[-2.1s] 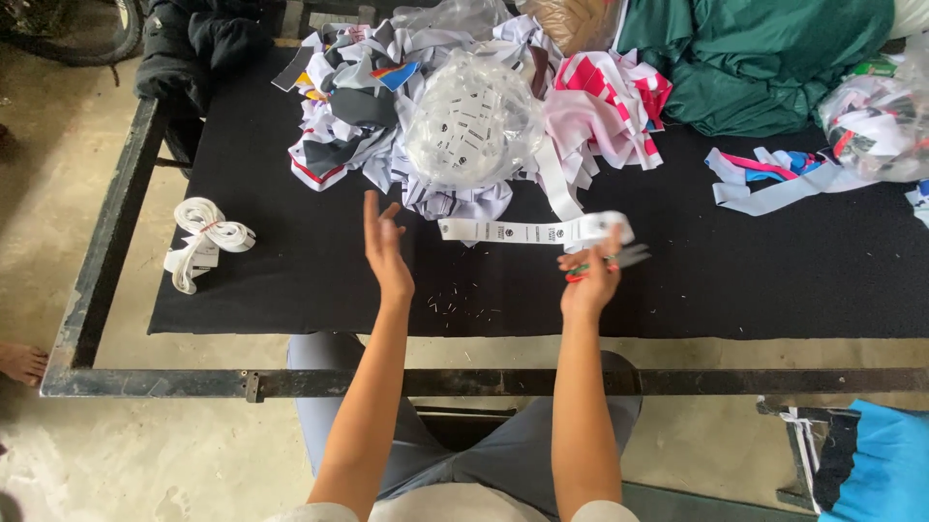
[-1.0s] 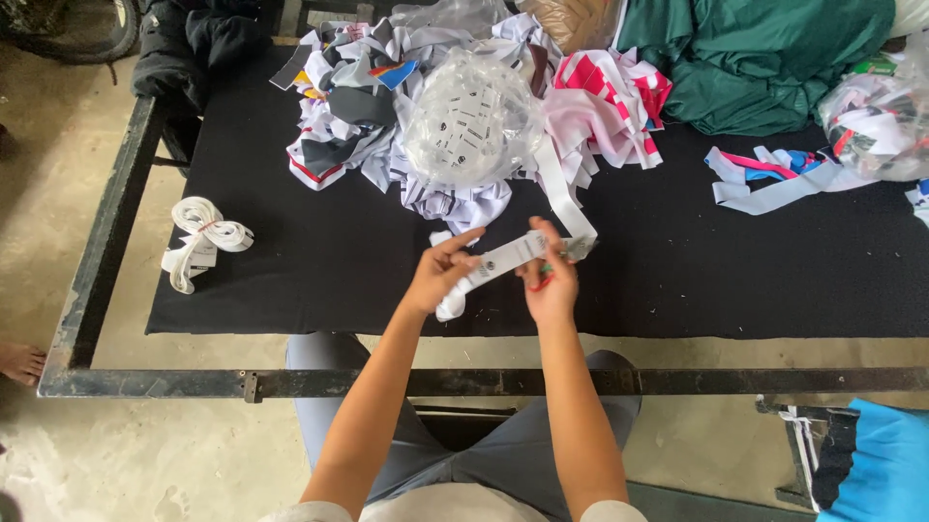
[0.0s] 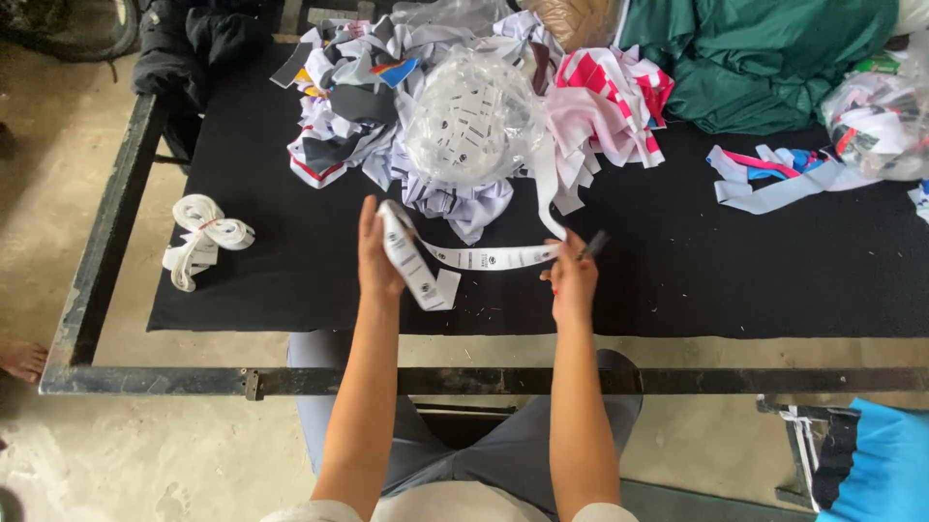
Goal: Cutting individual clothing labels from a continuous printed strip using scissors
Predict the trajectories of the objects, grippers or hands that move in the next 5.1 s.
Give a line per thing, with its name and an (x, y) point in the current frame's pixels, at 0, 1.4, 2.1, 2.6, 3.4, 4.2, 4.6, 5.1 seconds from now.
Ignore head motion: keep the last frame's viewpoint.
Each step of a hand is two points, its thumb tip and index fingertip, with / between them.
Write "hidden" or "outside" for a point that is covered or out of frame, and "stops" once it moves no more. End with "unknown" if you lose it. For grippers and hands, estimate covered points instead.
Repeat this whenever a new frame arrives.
white printed label strip: (472, 258) (403, 212) (378, 213) stops
small red-handled thread scissors: (586, 254) (535, 253) (525, 259) (541, 258) (543, 257) (531, 262) (508, 261) (494, 259)
left hand: (382, 219)/(369, 199) (409, 223)/(358, 206) (479, 257)/(485, 239) (463, 244)/(470, 235) (456, 236)/(453, 230) (470, 244)/(472, 243) stops
right hand: (562, 244)/(564, 230) (497, 265)/(500, 252) (492, 272)/(492, 260) (505, 260)/(508, 255) (511, 257)/(514, 254) (502, 261)/(501, 254) (502, 263)/(494, 241) (496, 265)/(484, 254)

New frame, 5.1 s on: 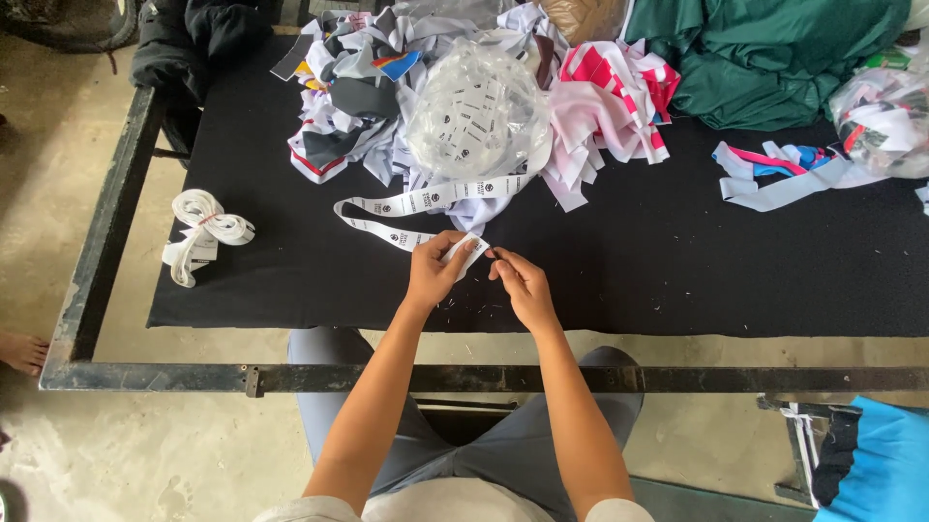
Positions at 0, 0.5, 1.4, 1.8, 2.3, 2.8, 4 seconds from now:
small red-handled thread scissors: (498, 257) (508, 250) (534, 235) (532, 236) (538, 232) (505, 245) (492, 252)
left hand: (472, 242)/(474, 242) (474, 245)/(474, 241) (465, 244)/(462, 210) (463, 259)/(466, 227) (458, 242)/(459, 232) (457, 246)/(452, 216) (453, 238)/(449, 216)
right hand: (500, 263)/(488, 251) (510, 259)/(498, 246) (511, 238)/(514, 236) (509, 237)/(511, 233) (521, 245)/(530, 218) (502, 243)/(495, 236) (502, 244)/(494, 257)

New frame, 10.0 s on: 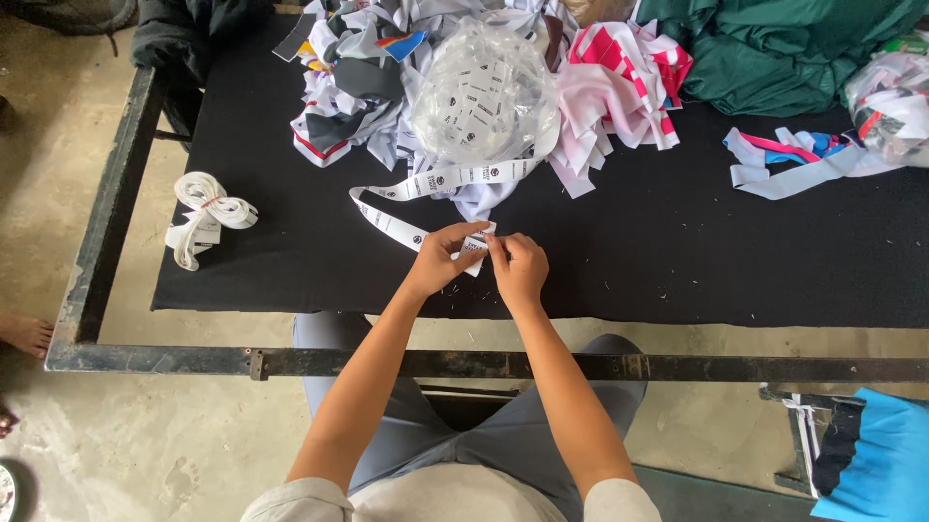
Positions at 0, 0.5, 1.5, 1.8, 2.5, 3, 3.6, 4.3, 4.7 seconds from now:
small red-handled thread scissors: (493, 242) (493, 243) (515, 238) (518, 252) (542, 243) (543, 241) (542, 242) (518, 255) (509, 256)
single cut white clothing label: hidden hidden (462, 217) (478, 231) (496, 215) (496, 216) (491, 219) (476, 239) (471, 245)
left hand: (483, 255)/(487, 225) (482, 255)/(487, 226) (470, 244)/(467, 210) (478, 252)/(481, 225) (481, 257)/(486, 234) (482, 249)/(486, 235) (475, 236)/(475, 230) (464, 236)/(467, 235) (450, 220)/(453, 224)
right hand: (484, 236)/(494, 250) (485, 237)/(494, 250) (531, 227)/(507, 235) (536, 238)/(492, 216) (567, 228)/(520, 206) (562, 226)/(525, 205) (563, 229)/(525, 202) (478, 263)/(488, 245) (476, 257)/(481, 254)

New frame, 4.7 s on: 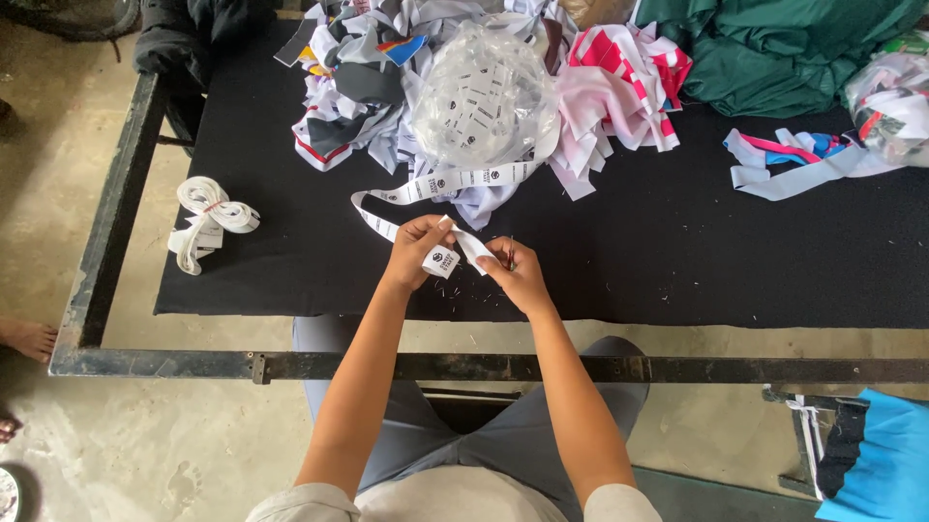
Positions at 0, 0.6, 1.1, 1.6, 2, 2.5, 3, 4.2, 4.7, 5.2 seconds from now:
small red-handled thread scissors: (509, 258) (539, 247) (544, 244) (510, 260) (519, 256) (545, 155) (482, 90) (541, 235) (588, 234) (556, 235)
single cut white clothing label: (472, 248) (474, 239) (478, 242) (468, 262) (473, 257) (514, 150) hidden (468, 127) stops
left hand: (450, 222)/(454, 227) (449, 218)/(447, 224) (455, 223)/(454, 234) (473, 245)/(473, 245) (477, 243)/(479, 235) (460, 218)/(462, 223) (463, 220)/(463, 222) (473, 236)/(464, 210) (448, 220)/(440, 212) (474, 244)/(467, 220)
right hand: (477, 259)/(482, 256) (498, 248)/(494, 244) (504, 250)/(513, 258) (477, 263)/(469, 250) (481, 253)/(478, 249) (525, 149)/(530, 152) (493, 93)/(496, 89) (504, 239)/(508, 231) (558, 225)/(560, 222) (532, 226)/(533, 222)

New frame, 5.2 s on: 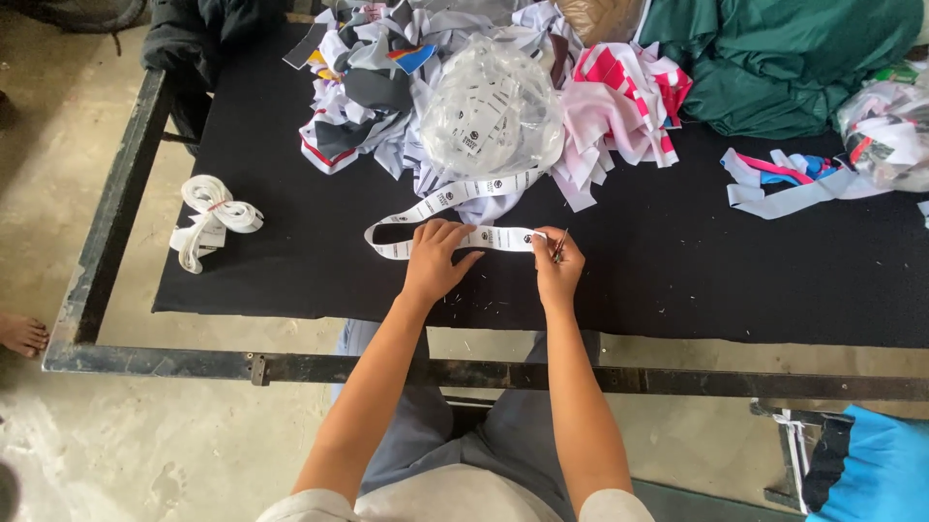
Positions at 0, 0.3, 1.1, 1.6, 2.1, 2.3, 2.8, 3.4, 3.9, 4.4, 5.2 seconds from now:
white printed label strip: (414, 215) (409, 216) (408, 217) (414, 217) (417, 215) (413, 218) (414, 216) (429, 216) (409, 216) (432, 240) (452, 252)
small red-handled thread scissors: (559, 246) (552, 246) (544, 251) (544, 255) (548, 253) (548, 255) (556, 252) (553, 260) (575, 250) (574, 248) (531, 247)
left hand: (479, 253)/(473, 229) (484, 255)/(478, 222) (482, 265)/(483, 249) (464, 245)/(463, 242) (458, 245)/(453, 250) (459, 248)/(453, 252) (471, 251)/(462, 256) (446, 234)/(441, 237) (476, 251)/(485, 250) (485, 277)/(495, 268) (460, 237)/(454, 219)
right hand: (535, 237)/(536, 233) (528, 240)/(525, 237) (516, 248)/(509, 245) (515, 253)/(510, 252) (517, 255)/(512, 252) (517, 254)/(512, 251) (525, 248)/(520, 243) (533, 255)/(525, 252) (544, 244)/(545, 228) (546, 242)/(548, 233) (524, 244)/(523, 236)

